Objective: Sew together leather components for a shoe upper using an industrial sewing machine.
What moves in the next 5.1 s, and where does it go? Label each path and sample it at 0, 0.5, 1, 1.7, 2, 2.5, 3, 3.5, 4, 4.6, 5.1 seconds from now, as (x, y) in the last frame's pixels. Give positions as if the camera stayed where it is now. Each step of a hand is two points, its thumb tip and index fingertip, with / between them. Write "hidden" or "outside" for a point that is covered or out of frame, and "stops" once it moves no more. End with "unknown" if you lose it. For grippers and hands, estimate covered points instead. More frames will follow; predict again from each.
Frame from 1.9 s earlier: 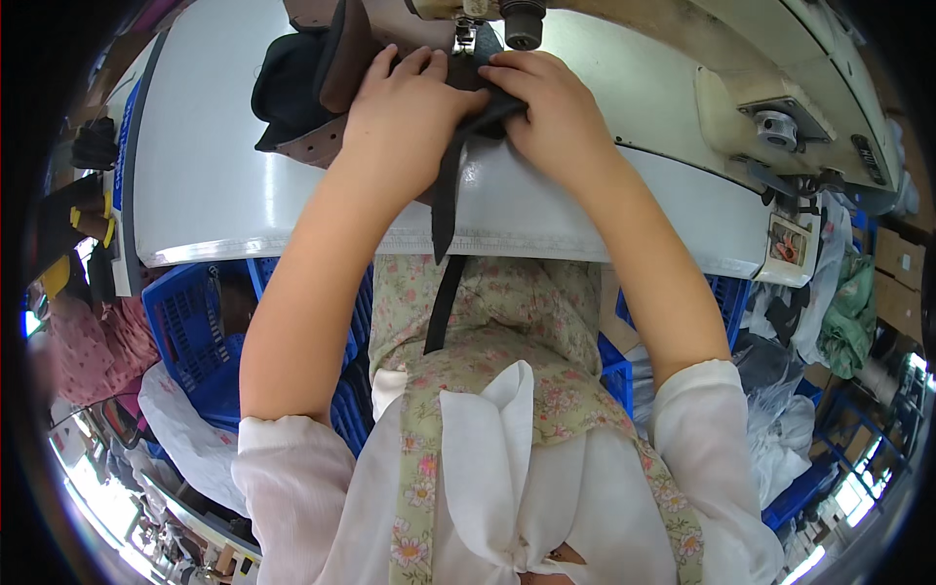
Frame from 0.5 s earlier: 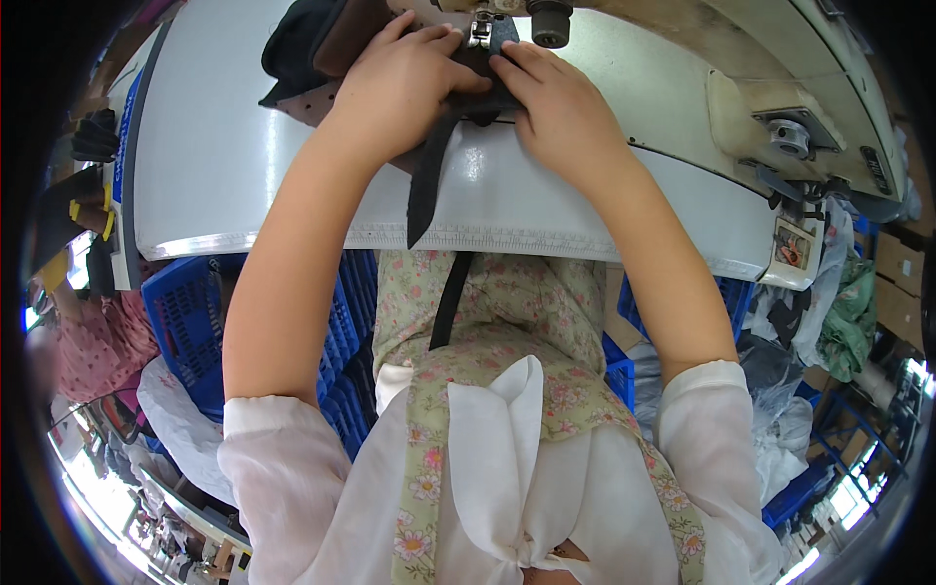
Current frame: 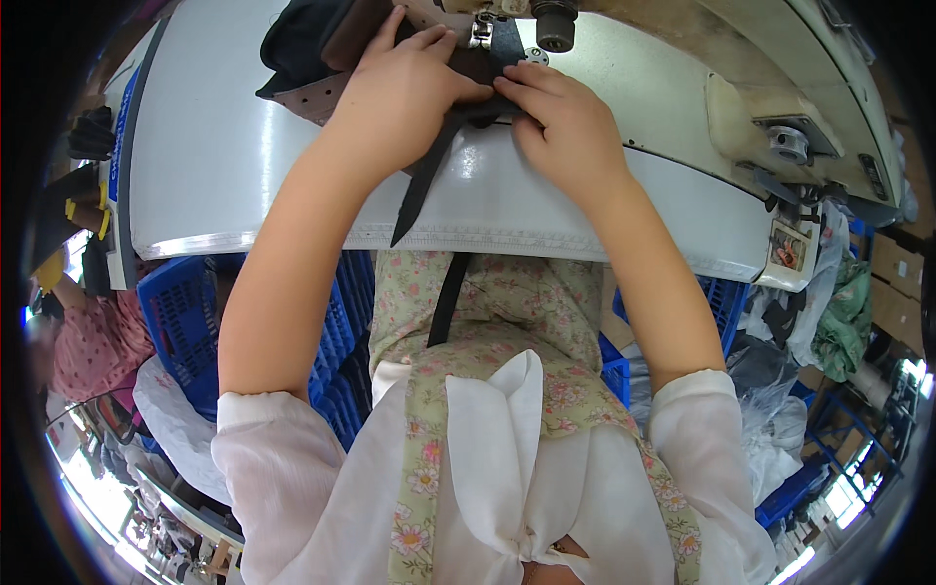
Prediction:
brown leather shoe upper with black lining and trim: (373, 61) (371, 61) (385, 61) (387, 43) (384, 44) (392, 34) (397, 27) (382, 12) (378, 5) stops
left hand: (412, 93)/(473, 74) (441, 102)/(476, 89) (430, 88)/(465, 77) (422, 88)/(463, 88) (424, 83)/(460, 86) (424, 71)/(455, 70) (423, 68)/(458, 63) (399, 49)/(451, 49) (403, 61)/(446, 60) (402, 65)/(447, 63) (404, 57)/(451, 53)
right hand: (521, 115)/(504, 84) (519, 119)/(501, 88) (513, 113)/(495, 79) (513, 113)/(498, 92) (509, 112)/(496, 89) (506, 103)/(494, 80) (495, 106)/(494, 80) (488, 111)/(482, 90) (477, 130)/(479, 95) (477, 139)/(475, 103) (479, 127)/(480, 89)

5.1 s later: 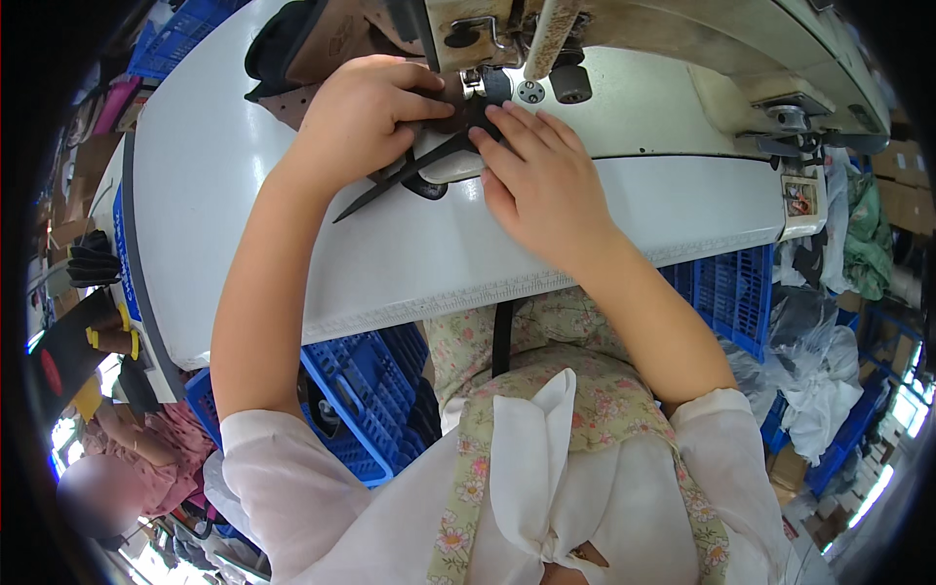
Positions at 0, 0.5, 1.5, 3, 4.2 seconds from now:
brown leather shoe upper with black lining and trim: (348, 70) (346, 71) (345, 74) (329, 100) (344, 86)
left hand: (397, 122)/(443, 106) (398, 119)/(437, 100) (397, 125)/(440, 98) (425, 113)/(440, 106) (405, 169)/(371, 88)
right hand: (494, 174)/(483, 136) (486, 179)/(486, 135) (480, 181)/(489, 127) (498, 147)/(497, 108) (470, 149)/(480, 125)

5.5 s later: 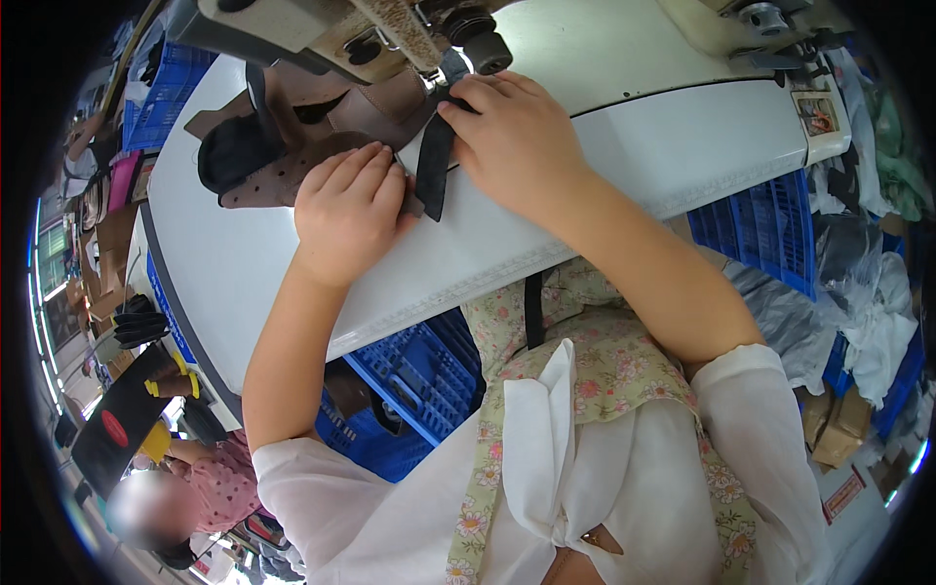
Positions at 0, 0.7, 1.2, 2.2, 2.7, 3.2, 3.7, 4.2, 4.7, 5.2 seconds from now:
brown leather shoe upper with black lining and trim: (319, 135) (313, 143) (313, 150) (333, 151) (335, 155) (343, 155) (342, 162) stops
left hand: (396, 190)/(394, 165) (420, 206)/(417, 166) (434, 192)/(431, 172) (377, 158)/(348, 129) (381, 153)/(360, 143) (379, 149)/(373, 145) (388, 146)/(389, 140) (393, 141)/(389, 139) (398, 134)/(388, 135) (404, 133)/(395, 136)
right hand: (462, 138)/(449, 108) (476, 137)/(456, 113) (483, 130)/(460, 107) (479, 143)/(451, 124) (470, 135)/(454, 117) (467, 154)/(456, 127) (479, 153)/(457, 110) (481, 142)/(455, 105) (475, 140)/(458, 132) (487, 140)/(461, 127)

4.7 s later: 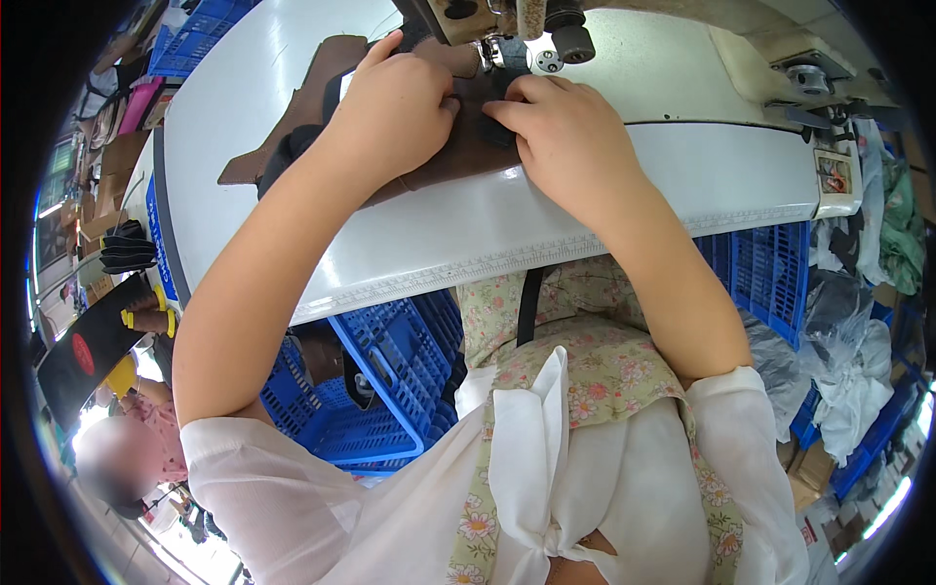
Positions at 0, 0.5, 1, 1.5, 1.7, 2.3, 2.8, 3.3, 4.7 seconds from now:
brown leather shoe upper with black lining and trim: (383, 124) (380, 123) (383, 128) (391, 126) (389, 126) (389, 117) (378, 123) (378, 115) (371, 143)
left hand: (442, 103)/(430, 102) (448, 103)/(437, 104) (456, 90)/(440, 93) (463, 109)/(448, 88) (459, 102)/(447, 87) (450, 103)/(449, 92) (458, 120)/(453, 79) (432, 206)/(423, 140) (468, 173)/(471, 127)
right hand: (517, 126)/(501, 114) (527, 129)/(504, 110) (536, 112)/(512, 99) (526, 128)/(508, 110) (528, 124)/(510, 106) (536, 96)/(516, 87) (527, 99)/(510, 92) (524, 93)/(502, 83) (527, 108)/(506, 95)

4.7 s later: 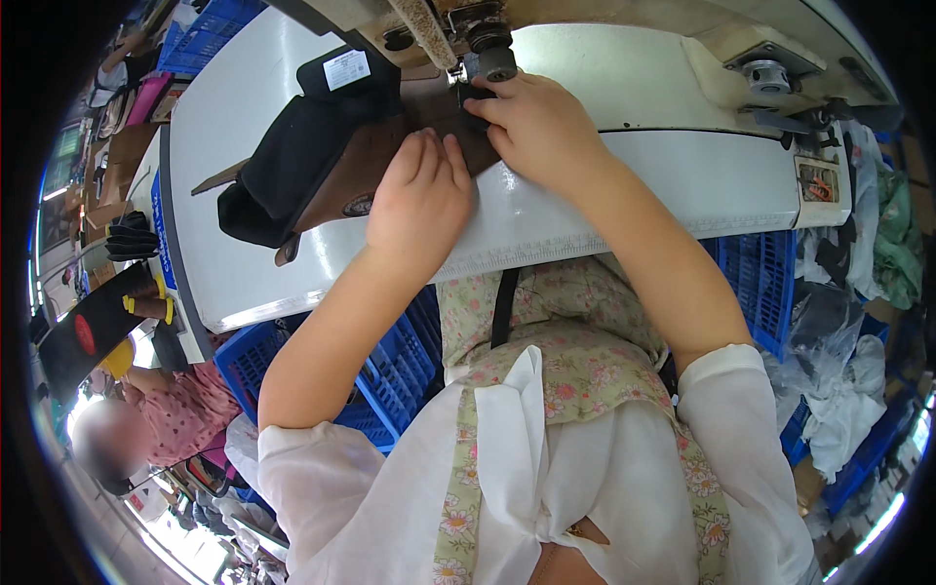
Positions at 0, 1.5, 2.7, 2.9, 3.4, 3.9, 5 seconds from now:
brown leather shoe upper with black lining and trim: (351, 154) (365, 145) (356, 127) (354, 125) (351, 127) (351, 129) (342, 117)
left hand: (438, 182)/(442, 139) (458, 179)/(468, 139) (452, 156)/(463, 118) (445, 157)/(457, 117) unknown
right hand: (495, 121)/(476, 108) (513, 116)/(483, 94) (510, 103)/(483, 97) (507, 99)/(485, 96) (513, 93)/(485, 95) (518, 93)/(488, 95) (530, 87)/(485, 84)

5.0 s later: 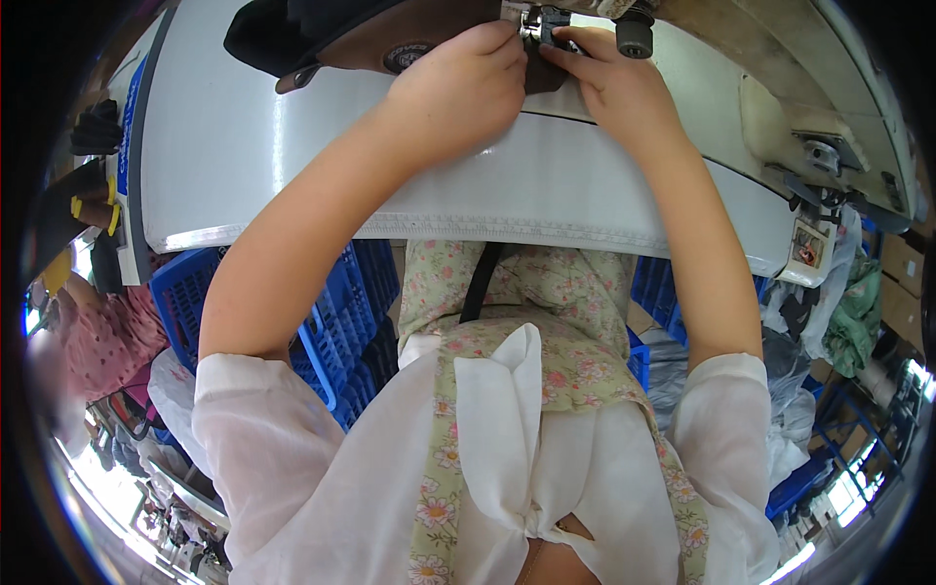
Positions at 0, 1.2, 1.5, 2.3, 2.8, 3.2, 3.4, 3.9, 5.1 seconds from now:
brown leather shoe upper with black lining and trim: (380, 32) (378, 30) (376, 32) (406, 25) (395, 22) (403, 14) (402, 14) (500, 34) (475, 12)
left hand: (488, 82)/(508, 57) (496, 89)/(502, 59) (492, 88)/(504, 62) (466, 68)/(491, 48) (490, 79)/(512, 61) (490, 75)/(509, 65) (490, 70)/(509, 62) (471, 58)/(496, 52) (484, 69)/(504, 45)
right hand: (586, 71)/(544, 50) (602, 68)/(562, 38) (602, 56)/(548, 36) (582, 71)/(550, 45) (596, 67)/(542, 41) (597, 60)/(546, 41) (596, 60)/(544, 39) (584, 66)/(548, 40) (573, 60)/(546, 31)

